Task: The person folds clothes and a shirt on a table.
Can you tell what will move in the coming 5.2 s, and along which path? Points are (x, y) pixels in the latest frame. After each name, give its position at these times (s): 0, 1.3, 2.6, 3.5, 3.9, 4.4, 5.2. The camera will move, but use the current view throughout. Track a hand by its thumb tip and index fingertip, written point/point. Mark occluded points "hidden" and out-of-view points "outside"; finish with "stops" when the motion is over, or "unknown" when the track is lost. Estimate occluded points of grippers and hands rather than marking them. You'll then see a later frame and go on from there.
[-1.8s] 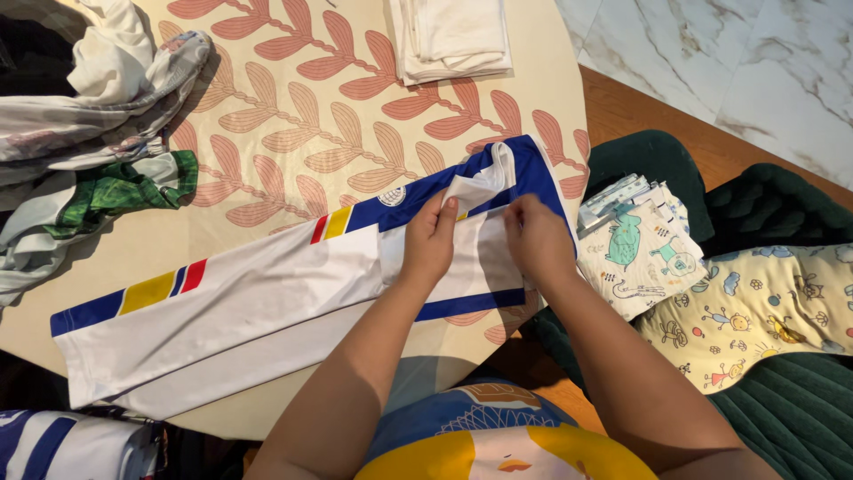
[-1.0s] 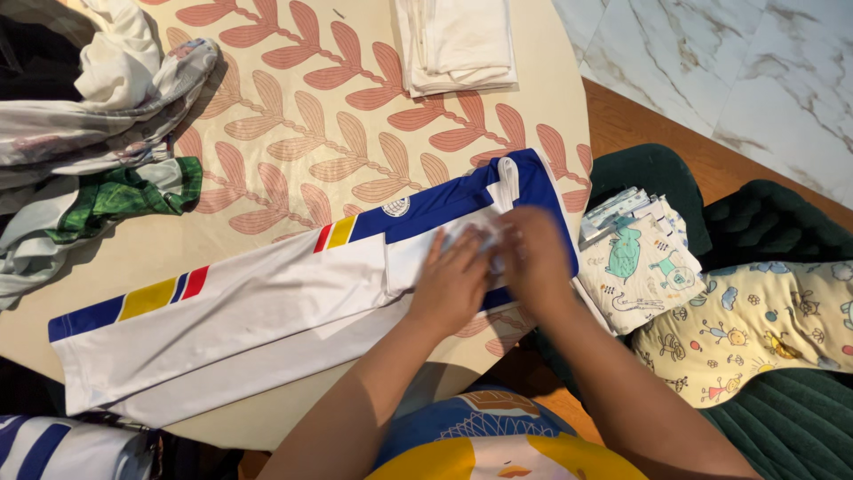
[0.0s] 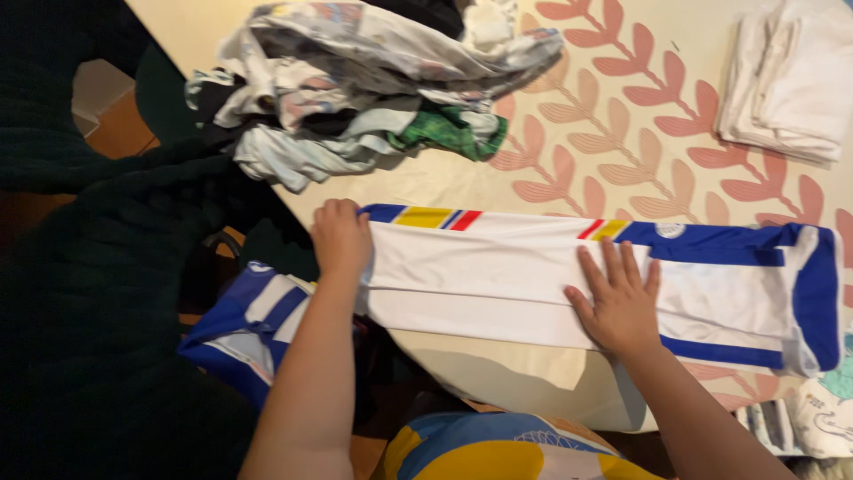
white and blue polo shirt: (566, 280) (688, 297) (671, 294) (670, 282) (713, 281) (673, 294) (622, 300)
left hand: (367, 218)/(355, 209) (643, 276)/(638, 240) (572, 237)/(567, 216) (569, 298)/(558, 273) (676, 311)/(660, 261) (632, 295)/(590, 262) (634, 372)/(661, 348)
right hand: (572, 294)/(584, 253) (777, 305)/(763, 283) (762, 273)/(801, 254) (630, 307)/(654, 269) (714, 306)/(672, 280) (728, 308)/(734, 282) (686, 295)/(686, 267)

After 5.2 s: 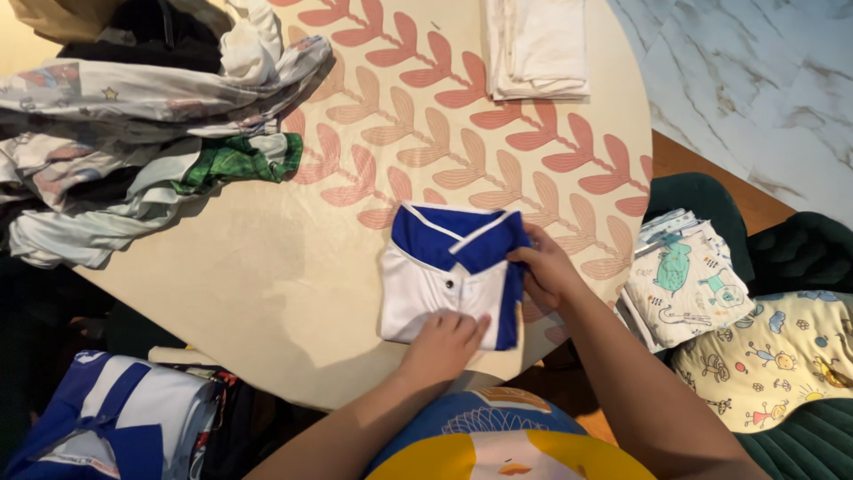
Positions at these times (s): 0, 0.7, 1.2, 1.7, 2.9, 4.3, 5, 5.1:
left hand: (471, 345)/(488, 314) (440, 296)/(441, 285) (454, 298)/(446, 294) (453, 301)/(451, 300) (455, 304)/(440, 285) (448, 331)/(442, 328) stops
right hand: (510, 253)/(507, 225) (452, 303)/(472, 292) (466, 298)/(468, 300) (463, 305)/(462, 304) (459, 309)/(462, 309) (457, 334)/(461, 333) stops

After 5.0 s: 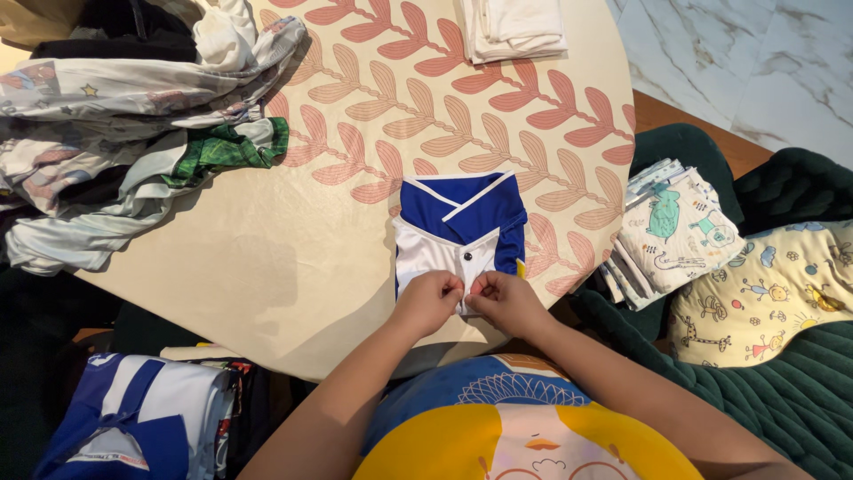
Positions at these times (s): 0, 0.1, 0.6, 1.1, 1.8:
left hand: (461, 292)/(459, 294) (464, 294)/(459, 294) (465, 296)/(454, 297) (463, 296)/(457, 294) (406, 293)/(403, 272)
right hand: (469, 301)/(475, 299) (469, 301)/(474, 298) (471, 300)/(474, 296) (471, 299)/(476, 301) (518, 299)/(530, 292)

